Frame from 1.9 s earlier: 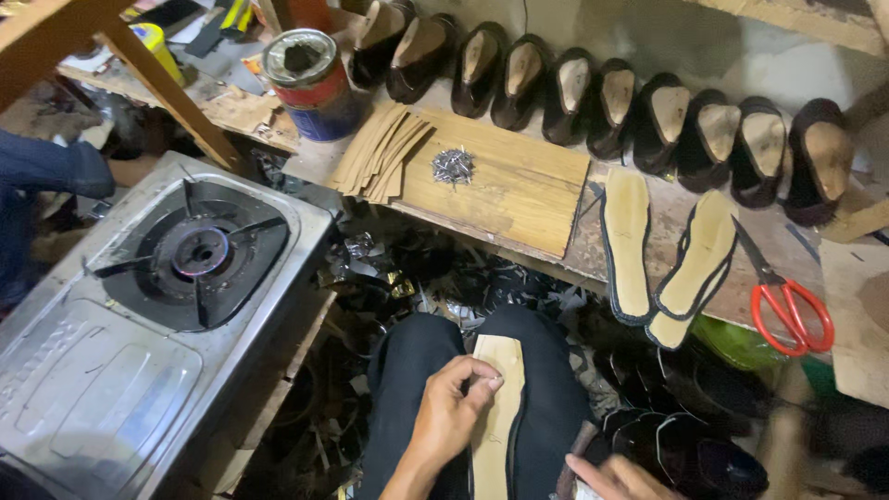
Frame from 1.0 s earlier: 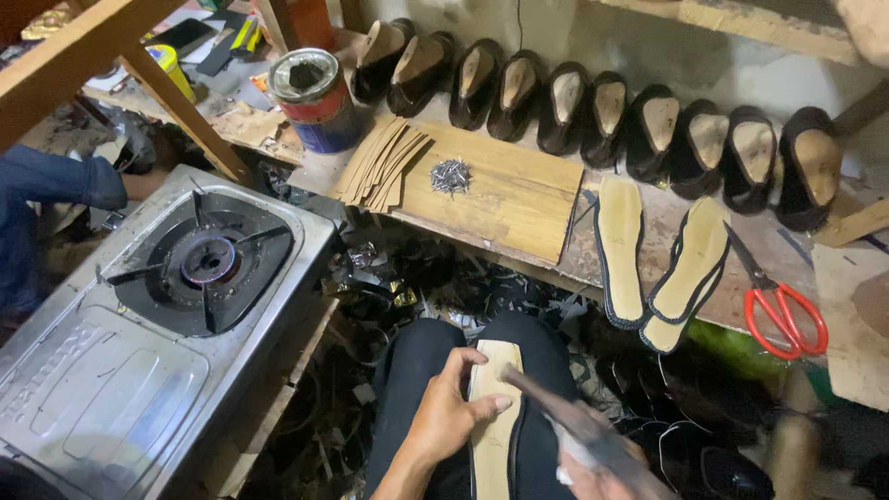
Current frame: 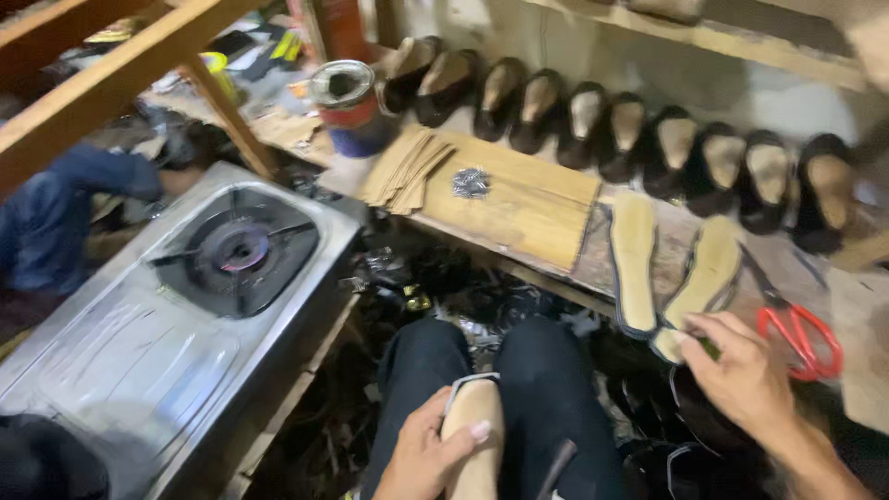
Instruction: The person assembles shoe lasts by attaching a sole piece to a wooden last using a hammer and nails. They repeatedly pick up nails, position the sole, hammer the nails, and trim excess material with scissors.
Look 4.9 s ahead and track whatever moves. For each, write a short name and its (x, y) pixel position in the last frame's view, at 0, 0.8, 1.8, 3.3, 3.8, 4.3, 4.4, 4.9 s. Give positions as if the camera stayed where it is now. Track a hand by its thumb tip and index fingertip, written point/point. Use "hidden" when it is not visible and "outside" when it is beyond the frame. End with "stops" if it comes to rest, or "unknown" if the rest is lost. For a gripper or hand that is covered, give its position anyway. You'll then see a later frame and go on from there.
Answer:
red-handled scissors: (782, 312) hidden (540, 475) (588, 424) (558, 436) (562, 447) (562, 454) (622, 412)
wooden shoe last: (472, 442) (445, 437) (457, 451) (546, 487) (397, 379) (376, 389) (371, 387) (446, 386)
tan insole with black edging: (475, 381) (440, 371) (444, 380) (555, 430) (472, 384) (403, 346) (400, 349) (424, 346)
left hand: (476, 433)/(480, 401) (443, 416)/(446, 394) (416, 407)/(440, 376) (539, 446)/(548, 403) (491, 424)/(476, 376) (480, 440)/(471, 387) (475, 444)/(468, 392) (499, 475)/(496, 413)

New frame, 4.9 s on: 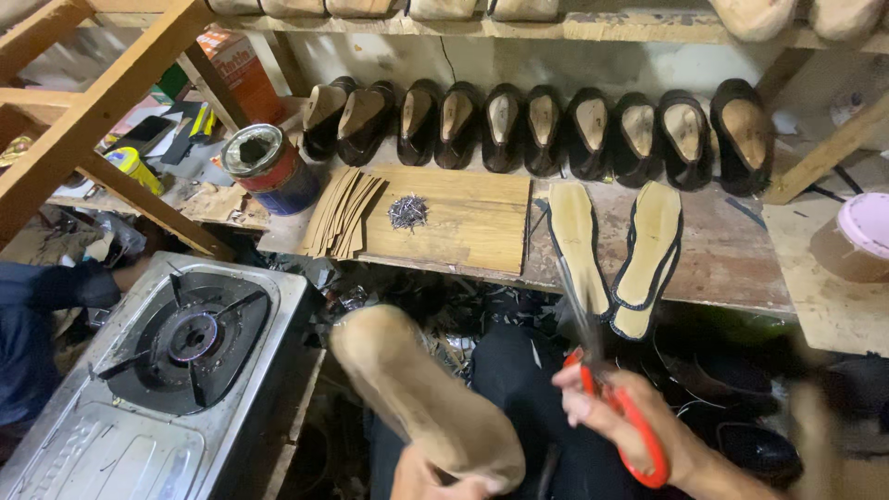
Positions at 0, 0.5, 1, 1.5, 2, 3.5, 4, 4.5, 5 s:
red-handled scissors: (594, 378) (614, 395) (561, 428) (582, 444) (723, 268) (752, 252) stops
wooden shoe last: (424, 400) (464, 420) (482, 452) (492, 469) (465, 389) outside outside outside outside
tan insole with black edging: (391, 368) (413, 358) (488, 404) (495, 430) (467, 341) outside outside outside outside
wooden shoe last: (754, 17) (754, 17) (754, 17) (754, 17) (754, 17) (754, 17) (754, 17) (768, 6) (525, 357)
left hand: (494, 473)/(480, 413) (376, 420)/(383, 381) (486, 441)/(494, 415) (499, 470)/(507, 451) (470, 373)/(474, 352) (467, 332)/(463, 315) unknown
right hand: (580, 401)/(563, 389) (601, 403)/(584, 389) (560, 459)/(554, 403) (602, 467)/(617, 449) (709, 292)/(733, 285) (704, 3)/outside outside outside (617, 330)/(616, 296)

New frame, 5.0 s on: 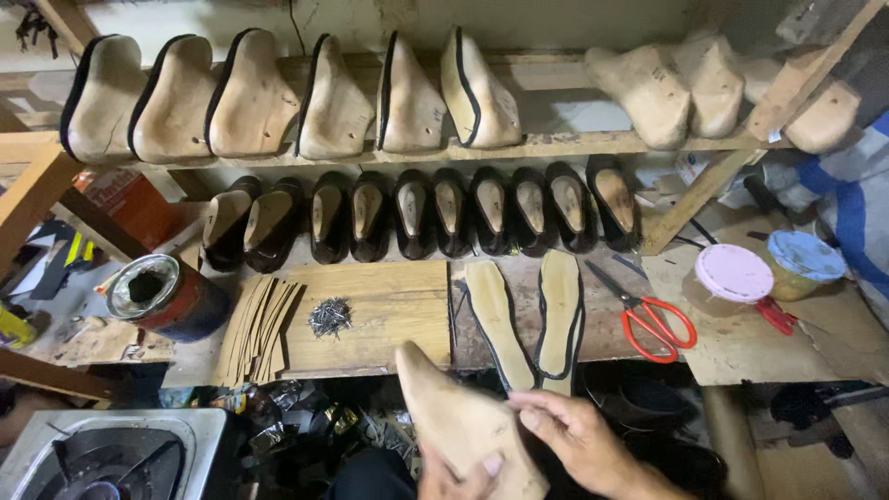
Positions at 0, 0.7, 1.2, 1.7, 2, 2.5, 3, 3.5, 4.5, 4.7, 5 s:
wooden shoe last: (465, 428) (448, 458) (423, 466) (412, 483) (420, 473) (426, 468) (414, 482) outside (437, 461) (437, 456) (444, 452)
tan insole with black edging: (558, 314) (510, 375) (461, 435) (462, 441) (429, 458) (425, 460) (410, 498) outside (433, 458) (432, 452) (436, 449)
left hand: (479, 471)/(440, 403) (409, 486)/(409, 435) outside/(392, 435) outside/(357, 473) outside/(356, 472) outside/(349, 467) outside outside (378, 477)/(370, 472) (379, 471)/(372, 466) (382, 464)/(374, 461)
right hand: (536, 399)/(530, 364) (615, 296)/(609, 270) (465, 491)/(438, 473) (447, 486)/(426, 474) outside/(393, 488) outside/(387, 489) (457, 487)/(438, 450) (502, 470)/(489, 436) (391, 348)/(392, 336) (361, 310)/(356, 300) (355, 299)/(343, 289)

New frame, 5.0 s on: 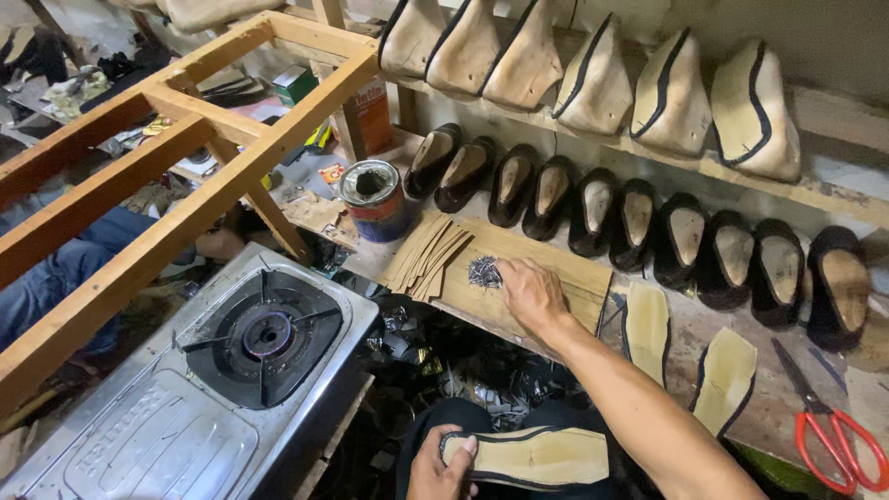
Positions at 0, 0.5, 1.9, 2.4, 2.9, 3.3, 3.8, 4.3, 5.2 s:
right hand: (509, 282)/(501, 268) (522, 286)/(514, 276) (442, 441)/(452, 434) (458, 446)/(455, 432) outside (551, 387)/(553, 375) (498, 293)/(508, 286) (496, 273)/(498, 266) (506, 274)/(505, 261)

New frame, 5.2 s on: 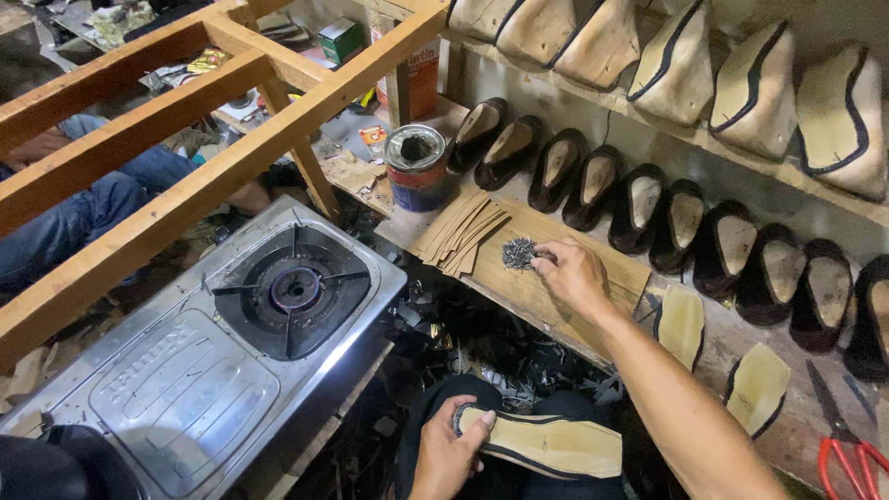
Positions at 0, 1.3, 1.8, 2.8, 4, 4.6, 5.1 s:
hammer with white-wrapped handle: outside outside outside outside (503, 447) outside hidden
wooden shoe last: (536, 447) (538, 452) (543, 443) (537, 453) (544, 451) (544, 455) outside
tan insole with black edging: (542, 442) (545, 444) (555, 435) (543, 446) (553, 444) (547, 470) outside
small metal nail: (533, 254) (464, 414) (470, 416) (480, 419) hidden hidden hidden
left hand: (491, 416)/(479, 404) (487, 420)/(480, 405) (476, 423)/(478, 411) (494, 416)/(481, 401) (484, 419)/(478, 400) (479, 457)/(471, 437) outside/(506, 483)
right hand: (537, 262)/(538, 249) (467, 416)/(477, 412) (463, 425)/(471, 417) outside (510, 492)/(514, 453) outside outside/(562, 485)

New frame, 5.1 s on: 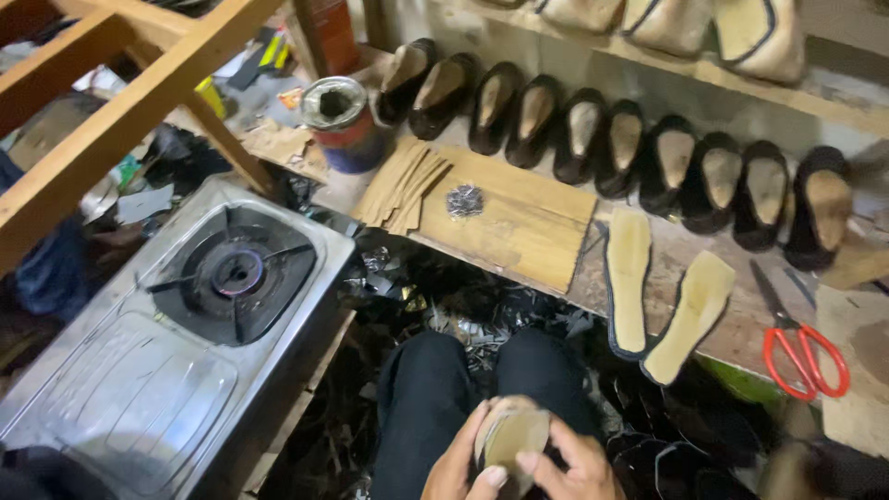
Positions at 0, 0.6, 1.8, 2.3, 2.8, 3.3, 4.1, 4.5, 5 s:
hammer with white-wrapped handle: hidden hidden hidden (566, 470) (566, 470) (566, 478) (614, 441) (555, 469) (565, 484)
wooden shoe last: (514, 437) (488, 431) (481, 394) (515, 431) (511, 435) (506, 436) (505, 435) (502, 424) (466, 433)
tan insole with black edging: (513, 447) (489, 428) (482, 390) (519, 426) (515, 432) (510, 431) (509, 429) (508, 410) (470, 388)
small metal nail: hidden hidden (499, 209) (533, 377) (522, 385) (515, 394) (519, 389) hidden hidden
left hand: (492, 468)/(479, 414) (478, 418)/(478, 388) (475, 382)/(474, 361) (525, 395)/(511, 366) (524, 398)/(519, 386) (514, 398)/(513, 393) (522, 408)/(507, 373) (522, 427)/(499, 373) (465, 431)/(470, 392)
right hand: (532, 452)/(533, 407) (510, 403)/(504, 381) (499, 208)/(496, 210) (535, 375)/(532, 365) (525, 385)/(531, 380) (572, 498)/(558, 467) (588, 443)/(594, 407) outside/(563, 466) (785, 394)/(805, 371)

